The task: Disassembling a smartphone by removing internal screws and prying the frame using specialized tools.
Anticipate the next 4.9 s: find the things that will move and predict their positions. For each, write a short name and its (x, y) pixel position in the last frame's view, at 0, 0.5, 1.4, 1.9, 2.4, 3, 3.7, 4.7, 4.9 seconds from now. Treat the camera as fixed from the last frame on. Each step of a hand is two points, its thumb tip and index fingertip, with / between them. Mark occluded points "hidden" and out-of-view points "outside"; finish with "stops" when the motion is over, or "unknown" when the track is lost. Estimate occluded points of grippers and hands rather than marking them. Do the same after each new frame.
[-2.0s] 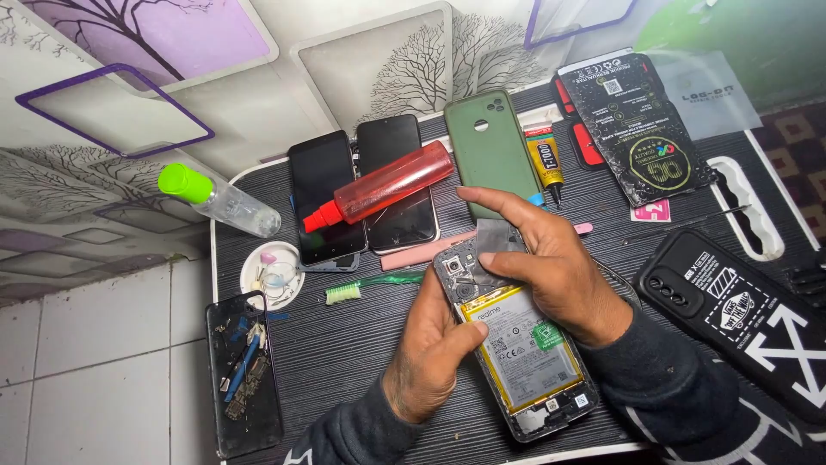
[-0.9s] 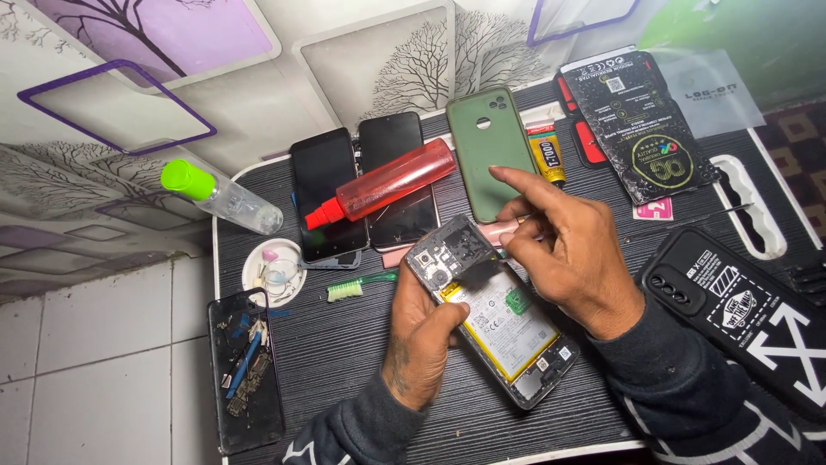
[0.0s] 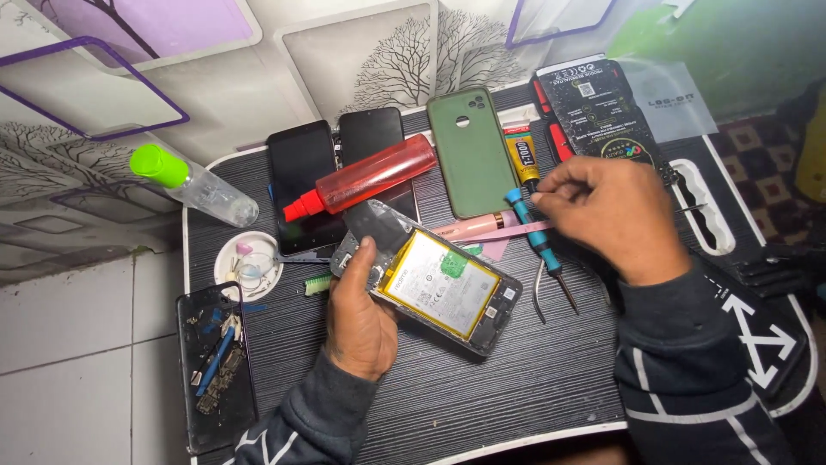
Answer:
opened smartphone with exposed battery: (429, 280) (436, 284) (456, 307) (450, 308) (452, 306) (448, 299) (436, 284) (441, 291) (433, 281)
blue precision screwdriver: (542, 247) (513, 201) (496, 299) (450, 305) (442, 305) (434, 309) (438, 298) (446, 301) (455, 301)
left hand: (367, 240)/(389, 225) (375, 234)/(391, 231) (408, 242)/(438, 243) (411, 241)/(441, 253) (412, 243)/(439, 253) (410, 243)/(437, 249) (409, 241)/(436, 236) (399, 237)/(450, 260) (399, 234)/(439, 241)
right hand: (539, 200)/(546, 196) (518, 206)/(503, 178) (510, 306)/(545, 267) (492, 331)/(495, 314) (486, 336)/(483, 320) (455, 331)/(473, 320) (429, 299)/(441, 275) (437, 312)/(462, 265) (442, 313)/(429, 301)

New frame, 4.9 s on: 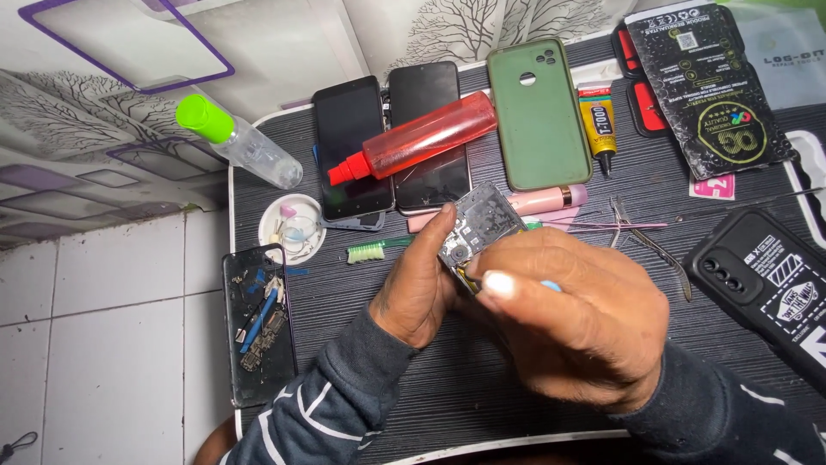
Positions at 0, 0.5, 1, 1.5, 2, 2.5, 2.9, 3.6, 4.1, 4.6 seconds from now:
opened smartphone with exposed battery: (483, 256) (491, 264) (503, 278) (499, 273) (487, 261) (487, 260) (492, 266) (509, 276) stops
blue precision screwdriver: (516, 282) (521, 277) (546, 285) (534, 285) (532, 300) (527, 302) (543, 287) (560, 251) (551, 262) (558, 252)
left hand: (448, 203)/(491, 213) (446, 201)/(486, 201) (445, 205)/(496, 216) (444, 204)/(486, 203) (440, 204)/(489, 212) (441, 203)/(491, 211) (431, 200)/(478, 200) (434, 201)/(494, 210) (432, 201)/(492, 206) (431, 201)/(497, 212)
right hand: (499, 293)/(491, 280) (510, 292)/(574, 227) (538, 307)/(639, 240) (520, 304)/(592, 237) (526, 309)/(554, 282) (518, 310)/(542, 281) (533, 301)/(592, 238) (567, 257)/(653, 166) (553, 269)/(620, 195) (562, 258)/(628, 176)

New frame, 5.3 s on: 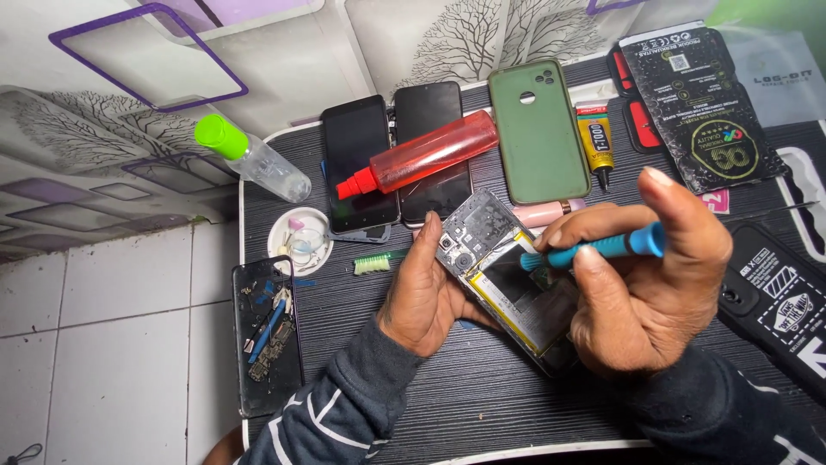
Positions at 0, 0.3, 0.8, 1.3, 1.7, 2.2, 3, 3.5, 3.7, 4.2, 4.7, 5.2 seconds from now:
opened smartphone with exposed battery: (508, 285) (512, 294) (506, 312) (508, 317) (509, 320) (508, 327) (509, 330) stops
blue precision screwdriver: (583, 253) (627, 251) (626, 251) (683, 228) (674, 219) (649, 203) (660, 197) (640, 200) (629, 206) (623, 267) (608, 276) (602, 271)
left hand: (433, 214)/(491, 217) (433, 215)/(482, 219) (472, 244)/(484, 245) (506, 302)/(504, 255) (507, 306)/(511, 268) (509, 314)/(512, 277) (510, 319)/(513, 286) (501, 314)/(508, 280) (500, 315)/(503, 289) (504, 319)/(512, 291) (504, 319)/(517, 285) (504, 318)/(521, 277)
right hand: (589, 254)/(660, 186) (640, 237)/(754, 144) (646, 248)/(769, 156) (708, 221)/outside (709, 204)/outside (674, 183)/(796, 79) (691, 177)/(818, 65) (670, 174)/(796, 69) (660, 186)/(780, 77) (643, 265)/(805, 194) (623, 279)/(780, 224) (604, 275)/(743, 227)

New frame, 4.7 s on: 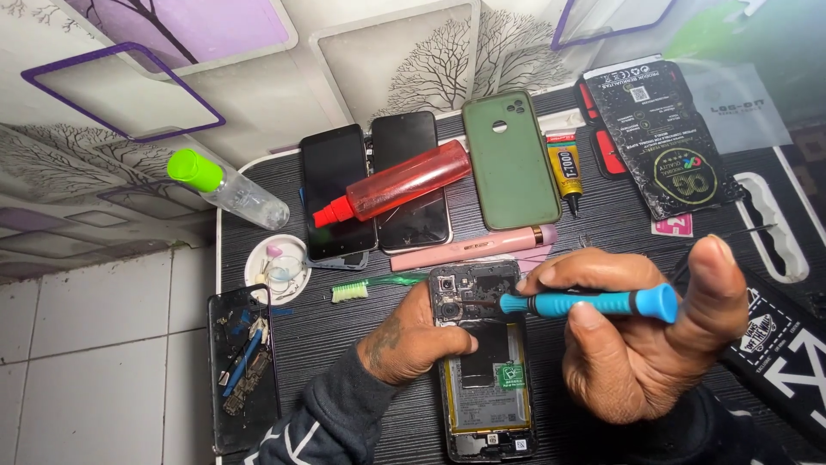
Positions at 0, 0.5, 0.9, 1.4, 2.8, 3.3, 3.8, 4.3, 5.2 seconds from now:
blue precision screwdriver: (568, 304) (563, 299) (552, 304) (535, 314) (570, 309) (569, 304) (557, 298) (568, 254) (576, 240)
left hand: (480, 342)/(492, 308) (480, 342)/(496, 300) (479, 341)/(499, 289) (481, 336)/(501, 282) (479, 339)/(504, 272) (480, 341)/(506, 273) (482, 340)/(507, 274) (484, 332)/(500, 288) (431, 257)/(479, 254)
right hand: (585, 305)/(715, 257) (568, 301)/(683, 259) (555, 312)/(656, 275) (514, 319)/(638, 295) (572, 323)/(719, 292) (568, 320)/(707, 283) (556, 312)/(665, 272) (586, 249)/(694, 171) (599, 224)/(690, 133)

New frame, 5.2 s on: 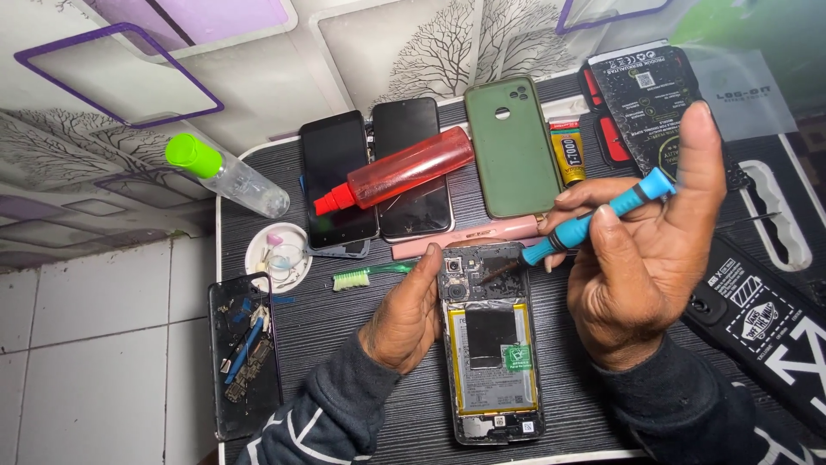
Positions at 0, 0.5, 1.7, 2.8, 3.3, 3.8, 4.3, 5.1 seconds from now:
opened smartphone with exposed battery: (492, 342) (497, 338) (492, 278) (491, 282) (490, 282) (490, 269) (483, 260) (480, 250)
blue precision screwdriver: (581, 229) (577, 227) (585, 235) (571, 231) (563, 233) (561, 234) (569, 230) (593, 221)
left hand: (432, 246)/(481, 245) (432, 242)/(488, 235) (408, 248)/(450, 219) (406, 245)/(452, 213) (414, 256)/(443, 226) (435, 260)/(454, 213) (411, 246)/(436, 212) (406, 241)/(427, 207)
right hand: (605, 212)/(699, 119) (601, 210)/(693, 118) (604, 217)/(705, 109) (597, 212)/(655, 108) (586, 212)/(640, 113) (586, 213)/(643, 116) (595, 211)/(655, 111) (619, 203)/(695, 97)

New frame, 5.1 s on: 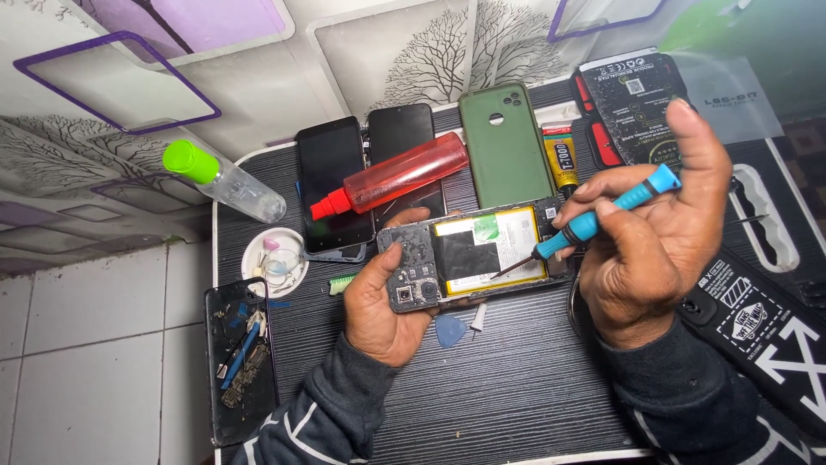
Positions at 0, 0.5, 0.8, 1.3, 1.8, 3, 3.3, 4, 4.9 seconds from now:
opened smartphone with exposed battery: (474, 254) (470, 251) (467, 249) (465, 247) (461, 245) (388, 203) (390, 204) (403, 212) (421, 225)
blue precision screwdriver: (583, 226) (612, 217) (619, 213) (631, 220) (636, 233) (529, 258) (510, 262) stops
blue plastic pry pick: (449, 331) (449, 331) (449, 331) (449, 331) (449, 331) (449, 331) (449, 331) (439, 342) (507, 215)
left hand: (401, 246)/(421, 212) (395, 243)/(416, 212) (394, 243)/(415, 208) (390, 241)/(413, 209) (383, 238)/(409, 207) (308, 215)/(332, 175) (311, 216)/(334, 174) (328, 220)/(351, 177) (350, 226)/(373, 183)
right hand: (608, 208)/(680, 105) (628, 192)/(693, 90) (644, 188)/(720, 79) (656, 202)/(755, 101) (650, 213)/(687, 130) (454, 323)/(467, 290) (452, 337)/(472, 304) (450, 341)/(464, 325) (513, 213)/(523, 233)

